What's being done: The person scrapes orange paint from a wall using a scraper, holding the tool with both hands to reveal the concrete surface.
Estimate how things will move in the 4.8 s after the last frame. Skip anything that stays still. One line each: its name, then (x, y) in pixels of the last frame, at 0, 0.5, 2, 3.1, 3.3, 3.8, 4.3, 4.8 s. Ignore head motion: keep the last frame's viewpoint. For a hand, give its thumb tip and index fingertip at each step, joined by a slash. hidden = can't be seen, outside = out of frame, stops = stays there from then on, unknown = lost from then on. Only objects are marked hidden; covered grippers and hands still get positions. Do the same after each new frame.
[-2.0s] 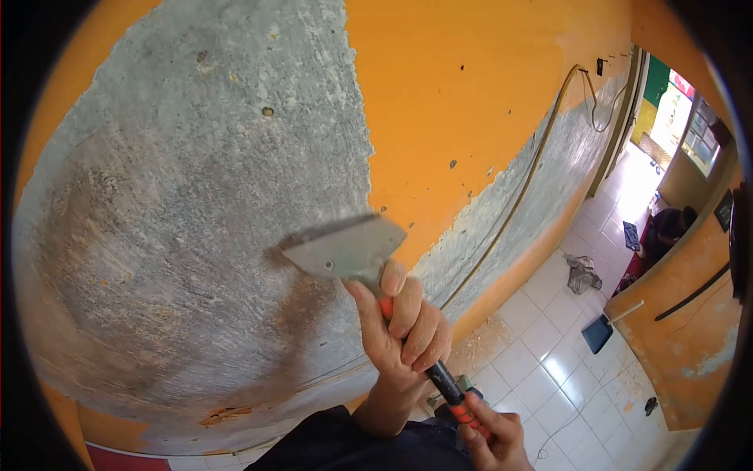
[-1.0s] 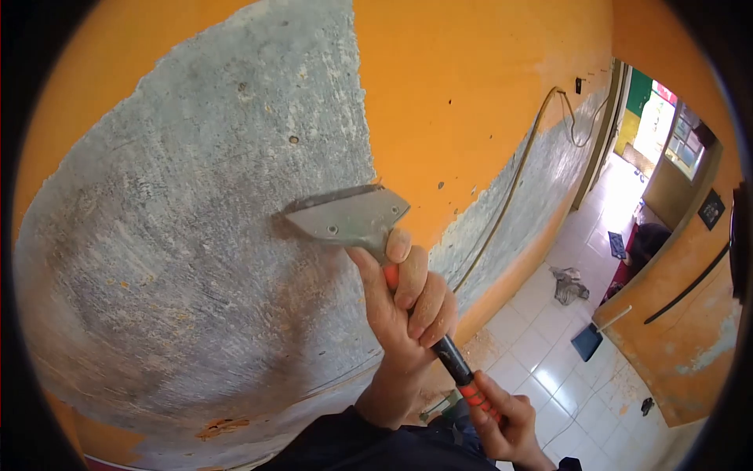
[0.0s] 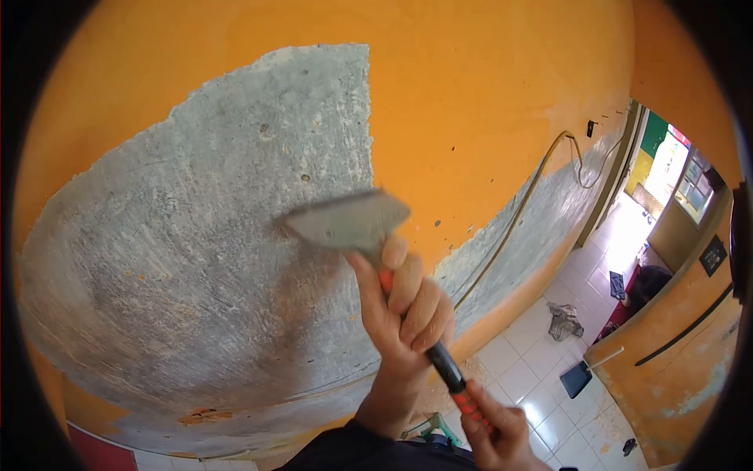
paint scraper with black and orange handle: (394, 290) (400, 289) (403, 261) (411, 204) (410, 209) (415, 201) (406, 183) (363, 176)
left hand: (348, 256)/(395, 259) (351, 250)/(395, 256) (342, 212)/(395, 219) (337, 140)/(397, 145) (336, 141)/(396, 147) (334, 116)/(393, 129) (316, 105)/(375, 101) (267, 103)/(312, 89)
right hand: (471, 420)/(472, 381) (483, 424)/(483, 378) (489, 415)/(491, 365) (502, 409)/(511, 333) (497, 415)/(509, 338) (504, 412)/(519, 331) (499, 412)/(505, 335) (498, 424)/(503, 326)

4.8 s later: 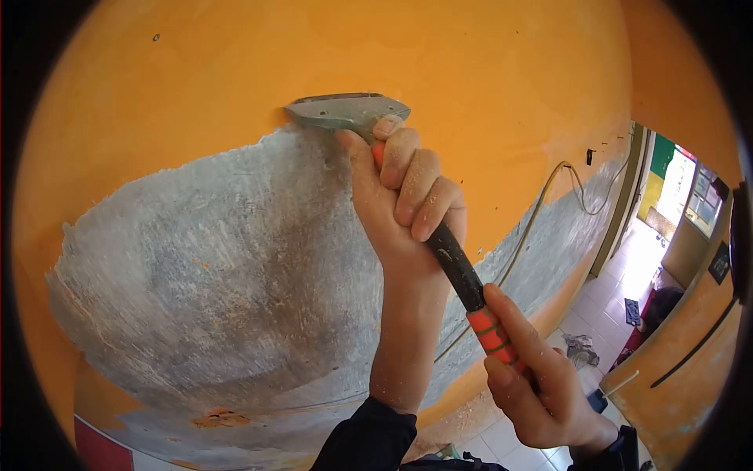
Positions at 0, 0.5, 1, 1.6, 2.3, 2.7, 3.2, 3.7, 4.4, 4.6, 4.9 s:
paint scraper with black and orange handle: (402, 191) (391, 209) (364, 228) (292, 256) (275, 281) (278, 262) (303, 258) (339, 233) (393, 236) (395, 217) (404, 204)
left hand: (339, 144)/(375, 141) (327, 163)/(361, 160) (307, 171)/(330, 173) (245, 194)/(260, 199) (231, 206)/(237, 218) (239, 201)/(240, 206) (256, 192)/(265, 193) (286, 169)/(309, 166) (328, 181)/(369, 182) (329, 163)/(377, 161) (343, 144)/(381, 143)
right hand: (497, 370)/(494, 295) (491, 388)/(487, 308) (465, 398)/(459, 318) (416, 439)/(392, 367) (382, 455)/(373, 375) (385, 449)/(383, 365) (406, 436)/(408, 354) (433, 413)/(439, 335) (464, 390)/(467, 321) (478, 378)/(480, 308) (476, 375)/(481, 300)

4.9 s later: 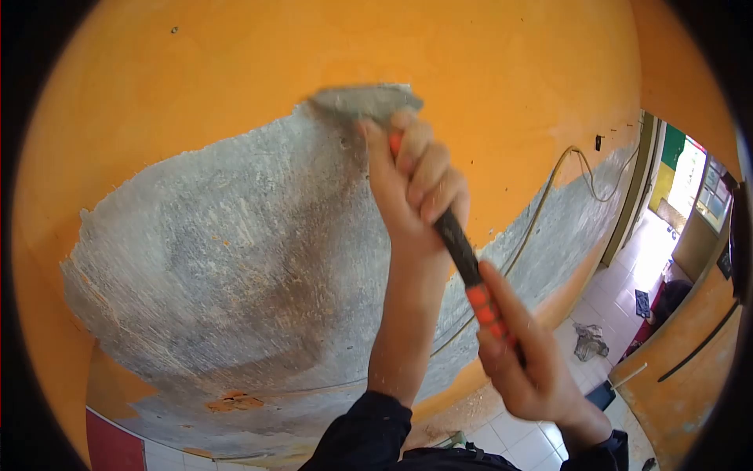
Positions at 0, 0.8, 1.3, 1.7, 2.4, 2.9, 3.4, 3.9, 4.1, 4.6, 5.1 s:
paint scraper with black and orange handle: (416, 177) (419, 259) (415, 288) (411, 334) (409, 360) (411, 363) (412, 355) (414, 356) (415, 355) (414, 353) (412, 349)
left hand: (359, 125)/(395, 122) (384, 227)/(418, 232) (383, 258)/(418, 266) (388, 308)/(416, 318) (396, 336)/(414, 351) unknown
right hand: (486, 343)/(490, 269) (457, 376)/(463, 332) (446, 381)/(443, 357) (436, 407)/(431, 405) (428, 417)/(430, 429) (429, 417)/(429, 426) (441, 424)/(445, 411) (442, 428)/(445, 401) (446, 429)/(450, 402) (445, 424)/(447, 397) (440, 423)/(444, 397)

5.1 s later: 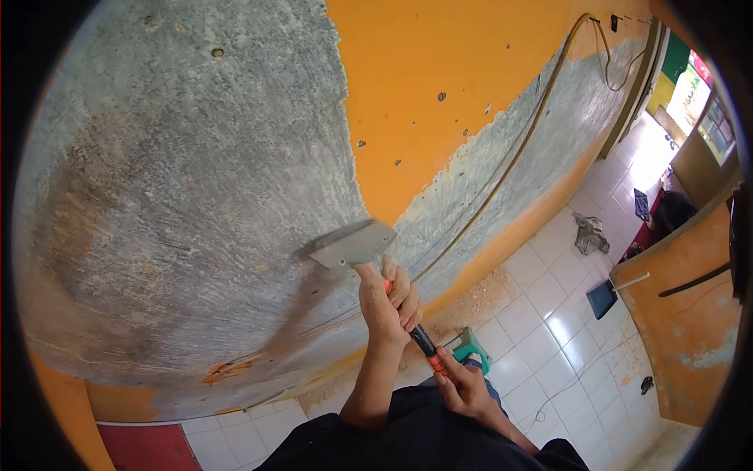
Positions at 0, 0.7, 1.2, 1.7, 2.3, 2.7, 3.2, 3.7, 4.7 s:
left hand: (352, 261)/(392, 279) (353, 269)/(390, 273) (349, 268)/(387, 270) (343, 261)/(382, 268) (343, 261)/(386, 268) (342, 261)/(385, 266) stops
right hand: (440, 376)/(442, 345) (441, 381)/(441, 349) (446, 383)/(445, 350) (444, 382)/(443, 349) (449, 387)/(448, 354) (444, 382)/(445, 349) (441, 391)/(443, 356) (448, 385)/(444, 352) (450, 390)/(449, 354)

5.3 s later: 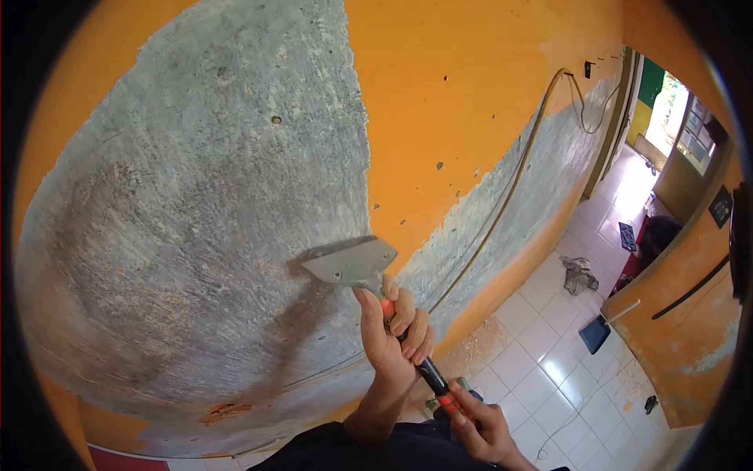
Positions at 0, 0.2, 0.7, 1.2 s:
paint scraper with black and orange handle: (392, 314) (392, 312) (394, 303) (396, 290)
left hand: (351, 286)/(394, 291) (353, 290)/(394, 293) (350, 280)/(395, 285) (349, 267)/(398, 271)

